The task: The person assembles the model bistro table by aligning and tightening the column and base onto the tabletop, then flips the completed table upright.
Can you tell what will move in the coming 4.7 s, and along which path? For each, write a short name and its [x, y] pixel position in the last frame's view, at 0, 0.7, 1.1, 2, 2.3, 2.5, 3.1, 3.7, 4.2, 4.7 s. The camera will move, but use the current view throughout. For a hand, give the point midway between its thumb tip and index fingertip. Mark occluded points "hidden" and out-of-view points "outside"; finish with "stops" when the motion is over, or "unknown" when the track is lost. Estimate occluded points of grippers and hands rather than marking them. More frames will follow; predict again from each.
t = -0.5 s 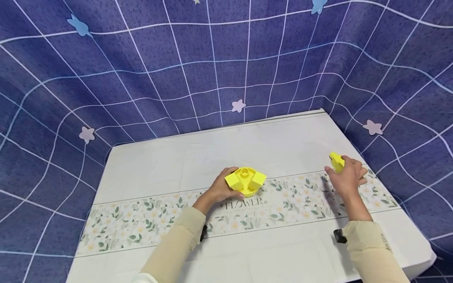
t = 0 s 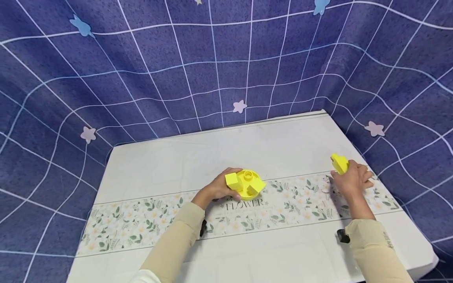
yellow square table leg: [341, 164] [342, 164] [341, 164] [324, 159] [318, 156] [314, 155] [309, 155] [302, 155] [293, 158] [288, 159]
right hand: [338, 166] [344, 171] [342, 171] [325, 159] [317, 157] [313, 156] [308, 155] [300, 156] [289, 158] [285, 160]

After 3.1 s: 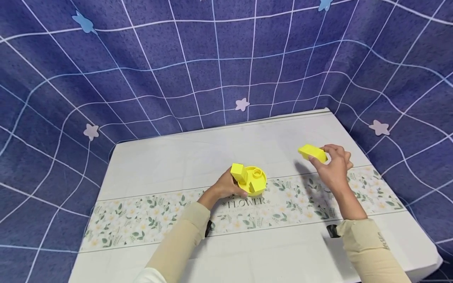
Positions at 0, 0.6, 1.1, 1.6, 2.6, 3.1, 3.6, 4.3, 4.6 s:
yellow square table leg: [313, 154] [305, 154] [295, 157] [291, 158] [285, 161] [283, 161] stops
right hand: [311, 154] [303, 155] [292, 157] [288, 159] [283, 160] [280, 161] stops

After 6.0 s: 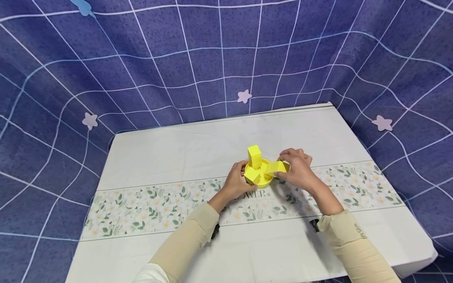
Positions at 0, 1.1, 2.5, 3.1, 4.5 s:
right hand: [271, 168] [265, 165] [262, 159] [260, 162] [264, 160]

